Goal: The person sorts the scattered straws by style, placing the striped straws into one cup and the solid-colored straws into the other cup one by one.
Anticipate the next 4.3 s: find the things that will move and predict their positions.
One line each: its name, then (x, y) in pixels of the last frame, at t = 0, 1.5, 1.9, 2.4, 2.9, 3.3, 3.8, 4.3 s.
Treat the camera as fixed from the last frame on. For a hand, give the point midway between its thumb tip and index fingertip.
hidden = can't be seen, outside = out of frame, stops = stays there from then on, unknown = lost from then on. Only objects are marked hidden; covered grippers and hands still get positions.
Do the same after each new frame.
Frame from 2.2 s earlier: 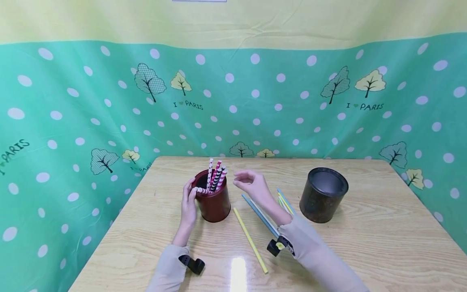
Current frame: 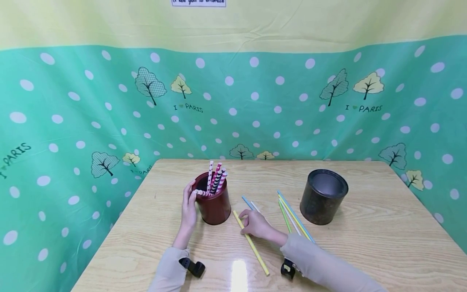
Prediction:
thick yellow straw: (250, 241) (246, 228) (246, 221) (244, 209) (243, 197) (242, 185) (238, 174) (228, 170)
right hand: (238, 228) (240, 211) (242, 204) (245, 196) (247, 185) (248, 177) (243, 168) (233, 163)

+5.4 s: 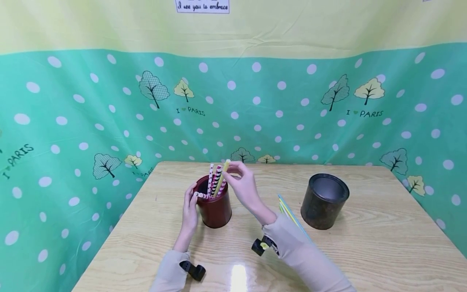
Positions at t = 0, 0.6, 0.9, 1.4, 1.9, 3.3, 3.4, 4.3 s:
thick yellow straw: (220, 181) (218, 186) (215, 192) stops
left hand: (191, 190) (191, 191) (191, 191) (186, 188) (184, 178) (257, 209) (258, 212) (261, 224)
right hand: (221, 170) (220, 178) (222, 176) (248, 183) (277, 186) (343, 192) stops

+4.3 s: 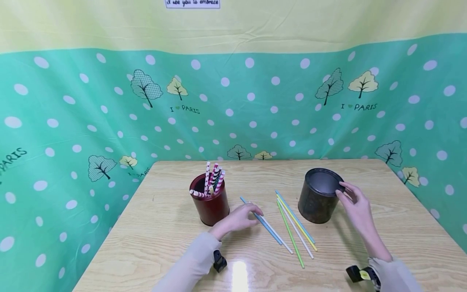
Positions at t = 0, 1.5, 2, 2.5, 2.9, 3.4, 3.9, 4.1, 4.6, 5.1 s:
blue straw: (260, 220) (258, 222) (259, 223) (260, 222) (265, 215) (272, 203) (278, 189) (282, 180) (289, 165) (301, 162)
left hand: (258, 221) (257, 225) (257, 226) (259, 224) (264, 217) (270, 205) (278, 190) (281, 182) (289, 167) (300, 164)

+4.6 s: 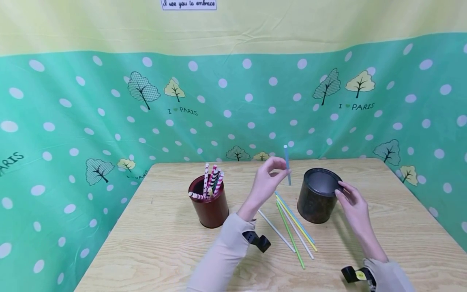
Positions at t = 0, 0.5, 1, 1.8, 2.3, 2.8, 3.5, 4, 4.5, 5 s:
blue straw: (287, 166) (300, 163) (306, 167) (310, 182) stops
left hand: (287, 168) (298, 164) (306, 169) (303, 175) (292, 188) (287, 200) (279, 218) (274, 226) (273, 230) (272, 231)

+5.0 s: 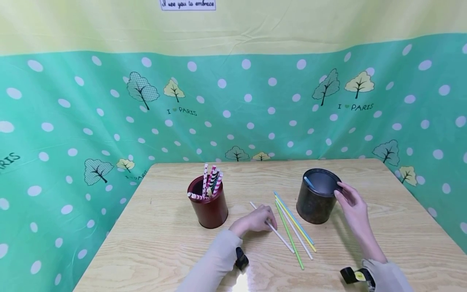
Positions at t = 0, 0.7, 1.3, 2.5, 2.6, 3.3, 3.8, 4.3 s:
white straw: (271, 226) (271, 227) (273, 226) (284, 199) (285, 197) (291, 182) (295, 171) (302, 175)
left hand: (271, 232) (272, 234) (274, 231) (286, 201) (286, 198) (290, 184) (295, 173) (302, 176)

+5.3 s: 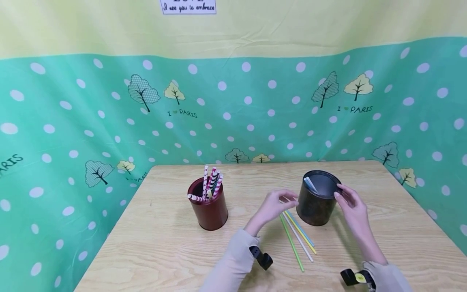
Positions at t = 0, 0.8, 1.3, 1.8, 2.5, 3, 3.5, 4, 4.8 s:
green straw: (289, 237) (289, 237) (289, 237) (290, 236) (288, 237) (287, 237) (288, 229) (288, 221) (289, 203)
left hand: (297, 202) (286, 230) (285, 232) (284, 234) (284, 238) (284, 238) (284, 230) (287, 223) (289, 205)

